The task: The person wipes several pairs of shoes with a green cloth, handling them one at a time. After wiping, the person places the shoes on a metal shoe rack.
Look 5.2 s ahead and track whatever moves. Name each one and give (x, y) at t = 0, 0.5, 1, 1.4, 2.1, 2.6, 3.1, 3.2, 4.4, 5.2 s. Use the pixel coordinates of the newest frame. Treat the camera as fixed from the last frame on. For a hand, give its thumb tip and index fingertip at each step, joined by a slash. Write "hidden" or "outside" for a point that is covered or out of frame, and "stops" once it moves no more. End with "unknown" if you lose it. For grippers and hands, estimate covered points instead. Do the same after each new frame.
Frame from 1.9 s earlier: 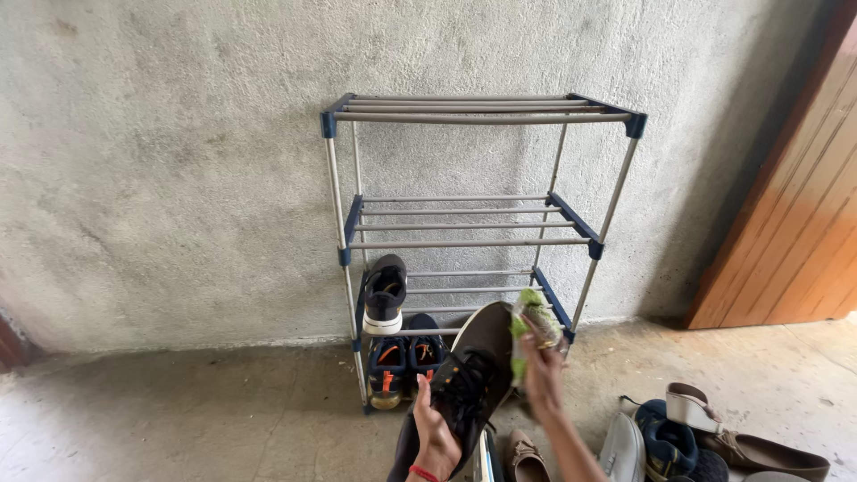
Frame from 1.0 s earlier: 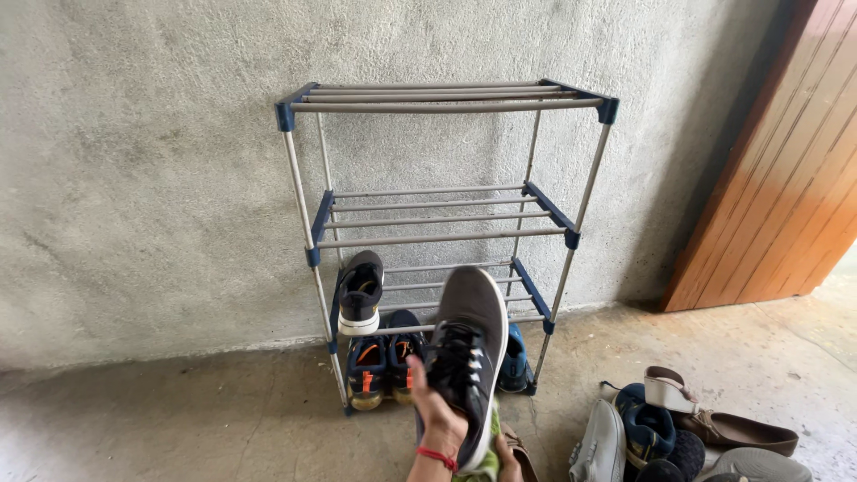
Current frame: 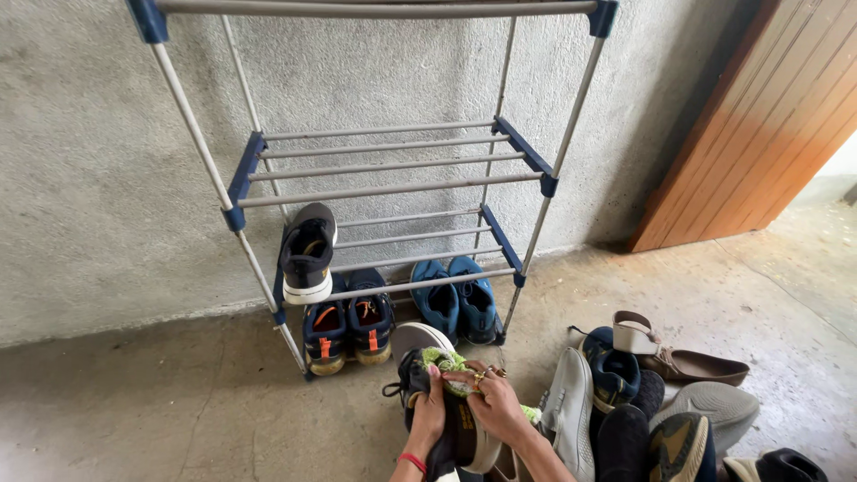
dark grey sneaker with white sole: (442, 408) (435, 416) (427, 438) (404, 434) (373, 412) (367, 396) (360, 405) (362, 408) (402, 448) (376, 455)
green and white cloth: (449, 366) (498, 431) (453, 389) (410, 387) (379, 391) (387, 396) (398, 423) (404, 431) (425, 387) (402, 421)
left hand: (432, 368)/(448, 386) (428, 379)/(443, 398) (404, 400)/(417, 418) (363, 401)/(389, 411) (355, 395)/(326, 401) (346, 384)/(321, 393) (327, 391)/(304, 396) (327, 393)/(304, 398) (376, 410)/(368, 404) (341, 402)/(354, 410)
right hand: (474, 395)/(449, 375) (528, 436)/(504, 433) (466, 409)/(462, 366) (431, 386)/(402, 379) (388, 416)/(374, 388) (391, 420)/(384, 396) (404, 451)/(395, 425) (413, 455)/(406, 430) (418, 408)/(410, 398) (422, 432)/(408, 413)

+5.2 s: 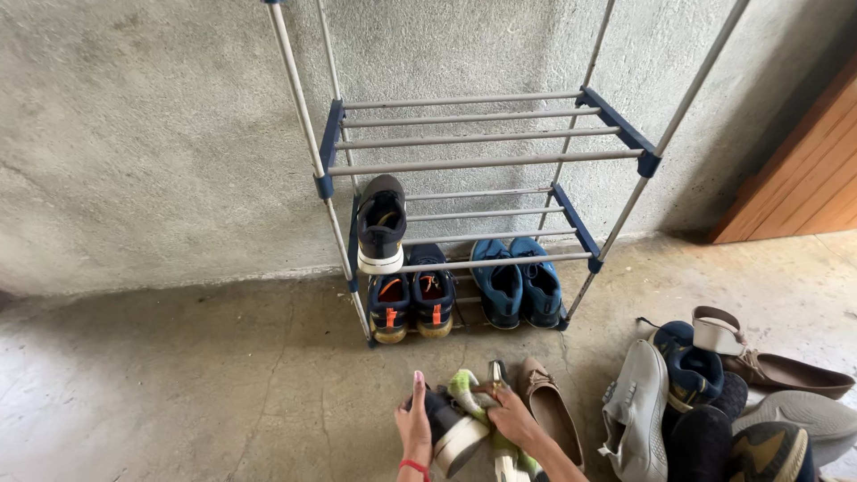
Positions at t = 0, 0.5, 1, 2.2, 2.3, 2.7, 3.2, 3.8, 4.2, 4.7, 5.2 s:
dark grey sneaker with white sole: (449, 428) (413, 427) (420, 431) (447, 387) (458, 387) (458, 404) (449, 368) (468, 367) (473, 294) (452, 239) (435, 222)
green and white cloth: (471, 398) (444, 389) (450, 403) (463, 336) (504, 323) (515, 372) (521, 394) (551, 451) (522, 404) (498, 313) (479, 277)
left hand: (417, 374)/(425, 382) (382, 377)/(393, 385) (409, 373)/(401, 388) (462, 465)/(449, 449) (471, 469)/(453, 458) (477, 396)/(459, 407) (401, 323)/(425, 337) (508, 356)/(506, 367) (439, 286)/(424, 257) (392, 236)/(374, 192) (397, 199)/(381, 154)
right hand: (492, 411)/(477, 390) (446, 398)/(446, 381) (453, 412)/(456, 402) (476, 338)/(463, 329) (505, 325)/(499, 319) (493, 367)/(478, 346) (524, 385)/(497, 370) (512, 428)/(502, 371) (504, 355)/(493, 324) (485, 274)/(473, 249) (463, 249)/(453, 230)

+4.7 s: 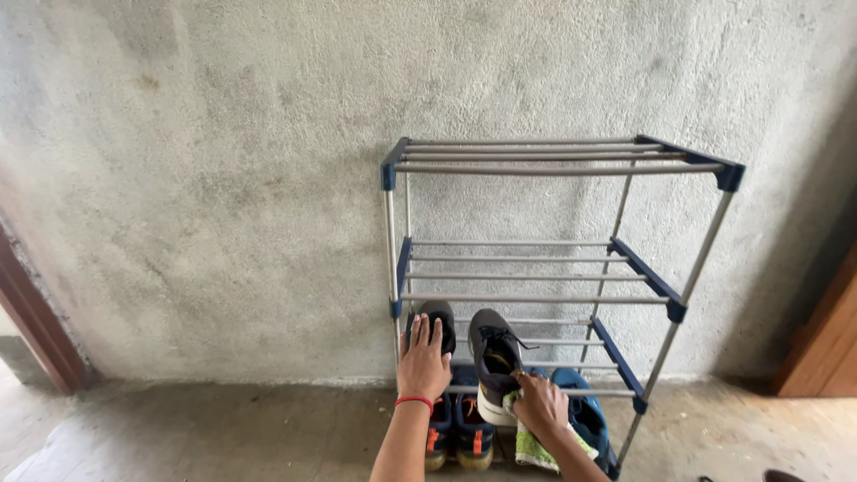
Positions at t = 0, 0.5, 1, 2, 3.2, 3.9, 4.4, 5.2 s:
dark grey sneaker with white sole: (497, 364) (482, 348) (479, 349) (482, 338) stops
green and white cloth: (538, 442) (520, 404) (517, 406) (557, 425) outside outside outside outside
left hand: (448, 356)/(437, 319) (453, 325)/(444, 288) (456, 316)/(447, 283) (481, 408)/(470, 359) outside outside outside outside
right hand: (526, 401)/(515, 375) (506, 375)/(498, 356) (501, 373)/(492, 355) (550, 396)/(546, 368) outside outside outside outside

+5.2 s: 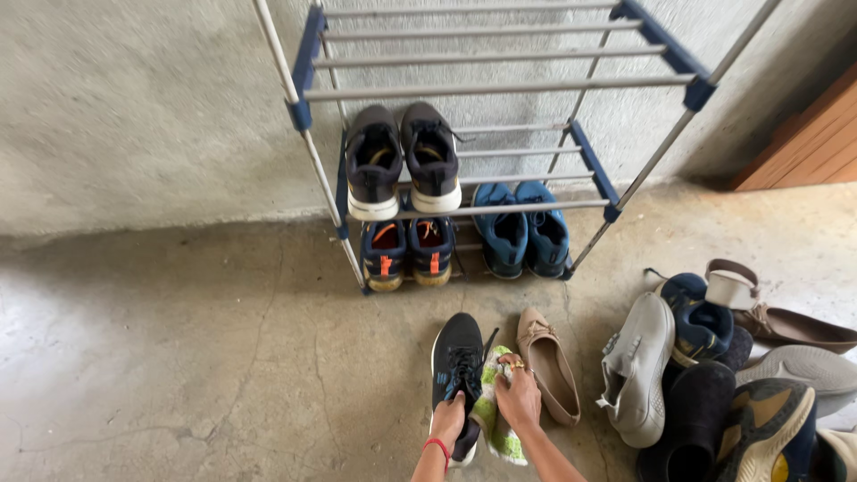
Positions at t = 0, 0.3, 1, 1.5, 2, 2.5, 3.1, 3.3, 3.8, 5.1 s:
green and white cloth: (498, 404) (490, 388) (489, 376) (487, 337) (583, 297) (641, 291) (570, 277) (508, 334) (538, 296) (503, 274)
black sneaker with blue accents: (457, 383) (457, 370) (459, 357) (464, 333) (480, 361) (484, 370) (460, 368) (462, 347) (470, 392) (484, 400)
left hand: (460, 388)/(462, 404) (462, 382)/(466, 399) (450, 362)/(466, 363) (461, 341)/(469, 341) (484, 350)/(488, 347) (498, 355)/(494, 345) (501, 345)/(489, 327) (492, 337)/(501, 316) (503, 367)/(495, 338) (404, 336)/(463, 308)
right hand: (498, 376)/(502, 360) (490, 367)/(485, 356) (481, 367)/(487, 349) (500, 365)/(487, 344) (574, 326)/(578, 301) (611, 321)/(611, 287) (575, 315)/(571, 293) (528, 379)/(514, 325) (559, 326)/(526, 309) (505, 329)/(492, 260)

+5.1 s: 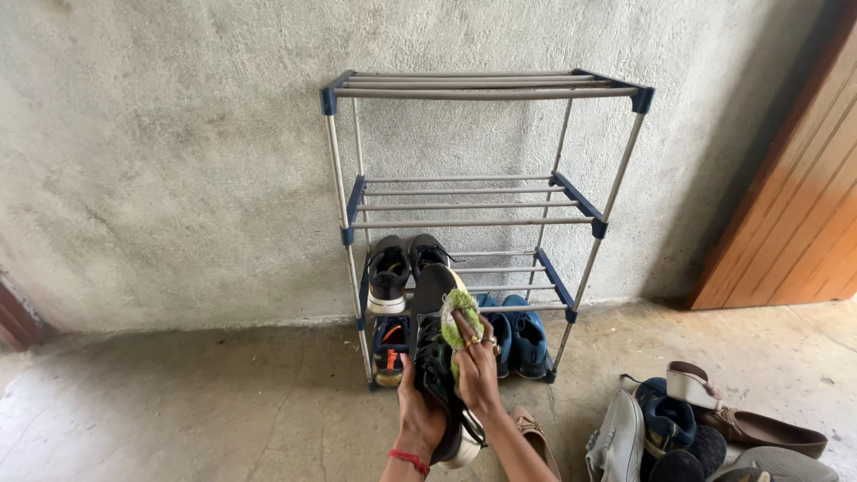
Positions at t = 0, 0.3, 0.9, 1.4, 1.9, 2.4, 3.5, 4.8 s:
green and white cloth: (461, 321) (455, 360) (498, 346) (517, 307) (495, 344) (468, 356) (514, 304) (472, 368)
black sneaker with blue accents: (441, 361) (427, 360) (437, 350) (448, 357) (452, 366) (443, 367) (450, 377) (415, 350)
left hand: (404, 356)/(440, 345) (385, 363)/(414, 349) (422, 356)/(442, 355) (446, 365)/(458, 368) (468, 381)/(473, 383) (466, 382)/(470, 381) (463, 379)/(466, 384) (402, 343)/(427, 341)
right hand: (463, 354)/(455, 314) (460, 394)/(452, 354) (506, 373)/(497, 354) (524, 325)/(515, 308) (515, 363)/(510, 368) (485, 382)/(472, 377) (509, 321)/(516, 303) (488, 398)/(471, 382)

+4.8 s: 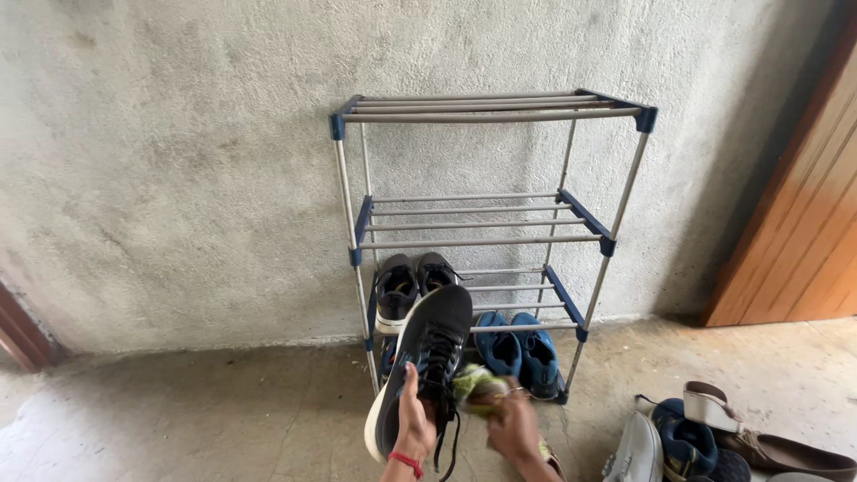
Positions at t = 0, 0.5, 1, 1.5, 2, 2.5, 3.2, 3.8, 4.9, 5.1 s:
green and white cloth: (479, 388) (486, 358) (451, 364) (537, 340) (481, 473) (507, 459) (477, 445) (519, 472) (472, 390) (460, 408)
black sneaker with blue accents: (422, 371) (444, 381) (449, 381) (456, 401) (448, 379) (477, 416) (456, 421) (466, 450) (468, 449) (450, 450)
left hand: (408, 363)/(434, 360) (453, 390)/(460, 389) (468, 399)/(469, 394) (446, 397)/(467, 401) (422, 379)/(450, 370) (488, 402)/(464, 423) (433, 401)/(452, 419) (474, 429)/(465, 435) (433, 423)/(457, 418) (420, 417)/(437, 417)
right hand: (497, 419)/(479, 403) (503, 379)/(488, 359) (472, 397)/(441, 396) (536, 374)/(537, 346) (478, 471)/(479, 438) (497, 468)/(494, 448) (501, 477)/(479, 464) (528, 469)/(522, 435) (478, 406)/(454, 394) (468, 435)/(452, 438)

